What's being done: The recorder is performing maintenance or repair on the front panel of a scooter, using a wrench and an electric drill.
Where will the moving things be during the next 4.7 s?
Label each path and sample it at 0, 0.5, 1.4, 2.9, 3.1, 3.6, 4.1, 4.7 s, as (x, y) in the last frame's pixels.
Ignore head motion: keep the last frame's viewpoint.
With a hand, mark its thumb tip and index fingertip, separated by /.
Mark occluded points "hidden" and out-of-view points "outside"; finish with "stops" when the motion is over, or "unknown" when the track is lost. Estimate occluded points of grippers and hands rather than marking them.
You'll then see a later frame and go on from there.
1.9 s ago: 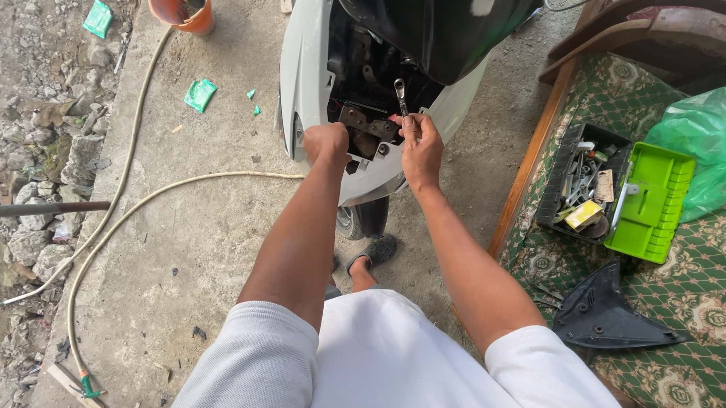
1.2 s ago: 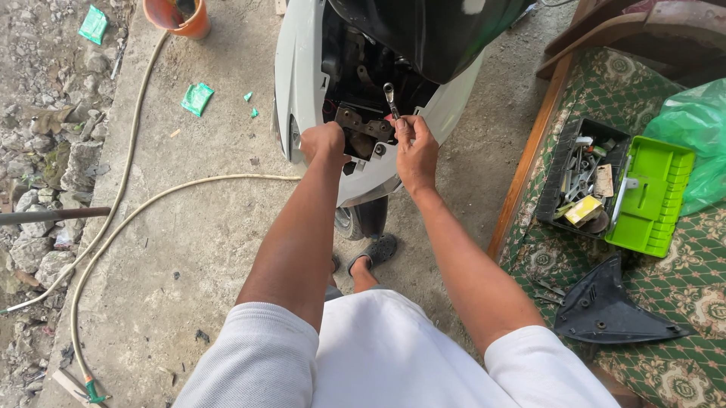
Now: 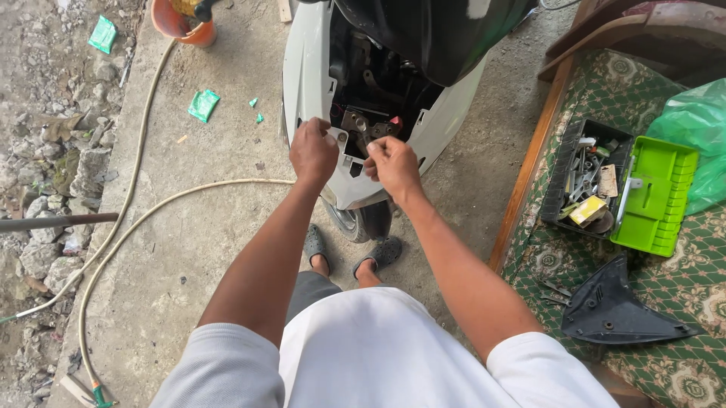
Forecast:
metal ring wrench: (370, 145) (327, 184) (374, 139) (368, 131) (366, 139) (325, 190) (372, 135) (352, 190)
left hand: (327, 139)/(327, 132) (300, 144)/(324, 130) (284, 150)/(324, 132) (283, 152)/(321, 133) (286, 152)/(323, 134) (289, 148)/(322, 133) (289, 152)/(324, 135) (285, 154)/(324, 136)
right hand: (371, 142)/(369, 151) (329, 163)/(325, 169) (349, 142)/(352, 141) (338, 139)/(341, 137) (339, 129)/(347, 130) (327, 168)/(324, 172) (345, 143)/(346, 143) (342, 169)/(345, 177)

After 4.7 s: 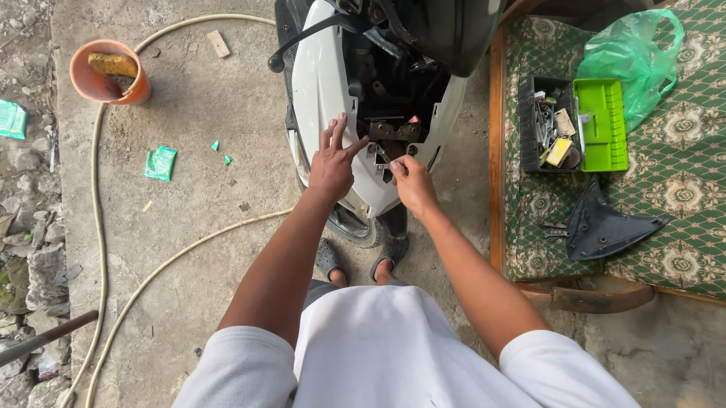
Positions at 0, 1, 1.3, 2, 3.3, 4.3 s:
metal ring wrench: (404, 179) (417, 155) (400, 152) (388, 143) (384, 174) (380, 182)
left hand: (336, 167)/(369, 140) (336, 168)/(371, 139) (332, 168)/(366, 138) (337, 174)/(340, 141) (345, 169)/(364, 140) (340, 170)/(361, 139)
right hand: (391, 164)/(392, 171) (384, 156)/(391, 157) (382, 154)/(379, 145) (360, 159)/(371, 137) (381, 153)/(376, 162) (378, 162)/(373, 169)

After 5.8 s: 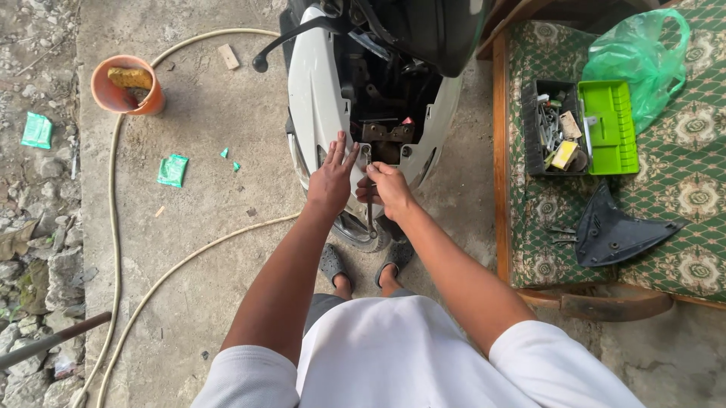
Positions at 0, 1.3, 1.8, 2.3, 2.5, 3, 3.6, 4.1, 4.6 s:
metal ring wrench: (369, 192) (397, 178) (456, 88) (671, 115) (689, 126) (634, 160) (649, 172) outside outside
left hand: (335, 173)/(359, 142) (336, 172)/(360, 141) (347, 166)/(360, 141) (344, 151)/(346, 144) (342, 147)/(337, 153) (333, 154)/(323, 149) (317, 156)/(313, 162) (324, 150)/(326, 158) (323, 130)/(324, 139)
right hand: (370, 167)/(361, 170) (377, 162)/(370, 168) (406, 118)/(400, 118) (455, 145)/(445, 146) (450, 138)/(439, 137) (450, 145)/(437, 147) (456, 147)/(443, 150) (468, 149)/(456, 149) (497, 170)/(485, 166)

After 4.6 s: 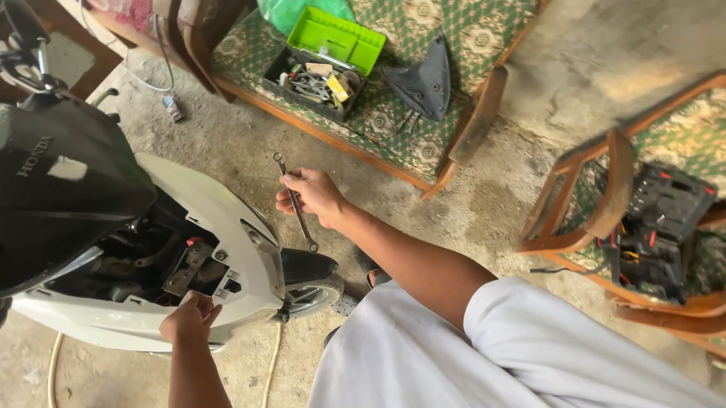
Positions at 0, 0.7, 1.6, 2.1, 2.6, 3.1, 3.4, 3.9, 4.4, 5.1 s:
metal ring wrench: (295, 203) (495, 122) outside (386, 7) (464, 17) (464, 17) (464, 17) (464, 17) (464, 17) hidden
black and red cordless drill: (641, 256) (641, 256) (641, 256) (641, 256) (641, 256) (641, 256) (641, 256) (641, 256) (641, 256) (546, 149)
left hand: (195, 296)/(203, 299) (387, 182)/(386, 176) (383, 122)/(380, 119) (363, 105)/(363, 111) (362, 89)/(351, 82) (413, 105)/(402, 100) (456, 121)/(444, 115) (565, 141)/(549, 139) (600, 131)/(586, 130) (623, 128)/(605, 127)
right hand: (286, 178)/(281, 183) (390, 142)/(384, 140) (463, 101)/(461, 103) (443, 103)/(469, 80) (427, 91)/(445, 63) (478, 135)/(478, 146) (507, 168)/(501, 171) (556, 166)/(547, 169) (581, 155)/(571, 161) (551, 137)/(555, 141)

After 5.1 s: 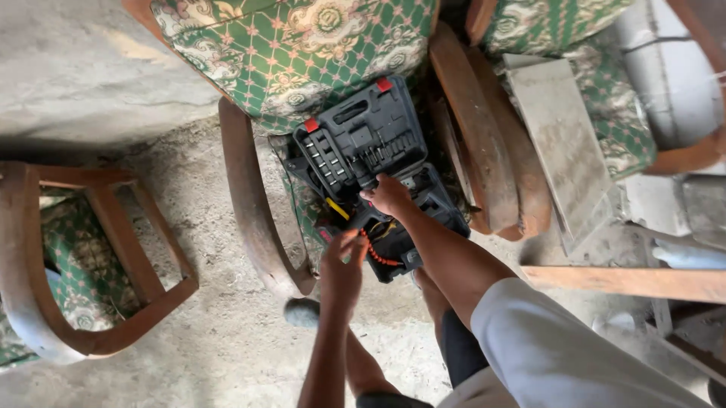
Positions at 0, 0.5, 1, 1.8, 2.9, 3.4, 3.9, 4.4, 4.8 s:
black and red cordless drill: (365, 211) (360, 218) (325, 282) (307, 322) (315, 317) (311, 317) (322, 318) (333, 311) (338, 312)
small metal driver bit: hidden (362, 157) (333, 221) hidden (318, 267) (321, 266) (365, 196) (364, 175) (366, 173)
left hand: (364, 237)/(354, 229) (354, 235)/(346, 230) (357, 241)/(334, 237) (357, 288)/(337, 297) (347, 290)/(342, 294) (343, 294)/(338, 299) (350, 289)/(345, 297) (357, 285)/(352, 299) (362, 285)/(357, 298)
right hand: (361, 192)/(382, 175) (358, 198)/(382, 181) (343, 267)/(355, 249) (306, 294)/(351, 277) (321, 287)/(317, 270) (324, 265)/(321, 263) (369, 189)/(367, 194) (366, 171)/(365, 174) (369, 173)/(369, 171)

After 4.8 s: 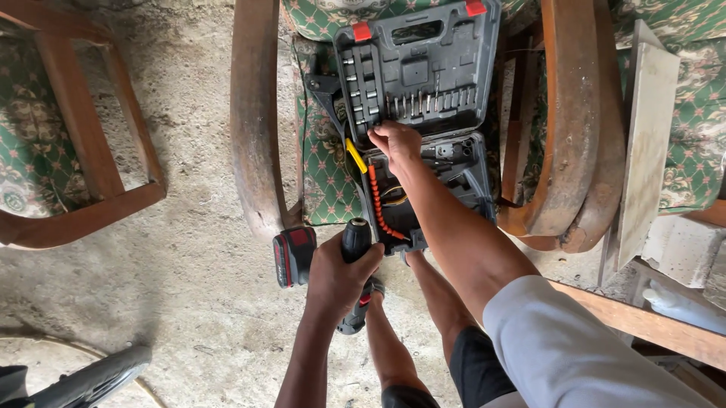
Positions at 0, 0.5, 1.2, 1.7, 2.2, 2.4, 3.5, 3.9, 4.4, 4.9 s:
black and red cordless drill: (341, 272) (348, 278) (356, 280) (361, 282) (364, 282) (363, 285) (366, 282) (362, 283) (358, 285) (352, 297)
small metal driver bit: (374, 127) (375, 137) (392, 132) (394, 134) (427, 123) (415, 124) (419, 116) (424, 122) (416, 127) (408, 134)
left hand: (381, 246)/(369, 260) (386, 252)/(376, 269) (397, 255)/(387, 268) (401, 256)/(392, 270) (404, 252)/(394, 265) (403, 255)/(394, 270) (407, 255)/(399, 268) (402, 255)/(394, 270) (398, 256)/(390, 271) (393, 268)/(385, 284)
right hand: (379, 127)/(379, 125) (382, 134)/(378, 134) (388, 129)/(397, 133) (389, 137)/(396, 137) (433, 118)/(427, 114) (419, 117)/(414, 115) (420, 120)/(423, 114) (419, 133)/(425, 138) (413, 132)/(414, 125) (401, 140)/(408, 144)

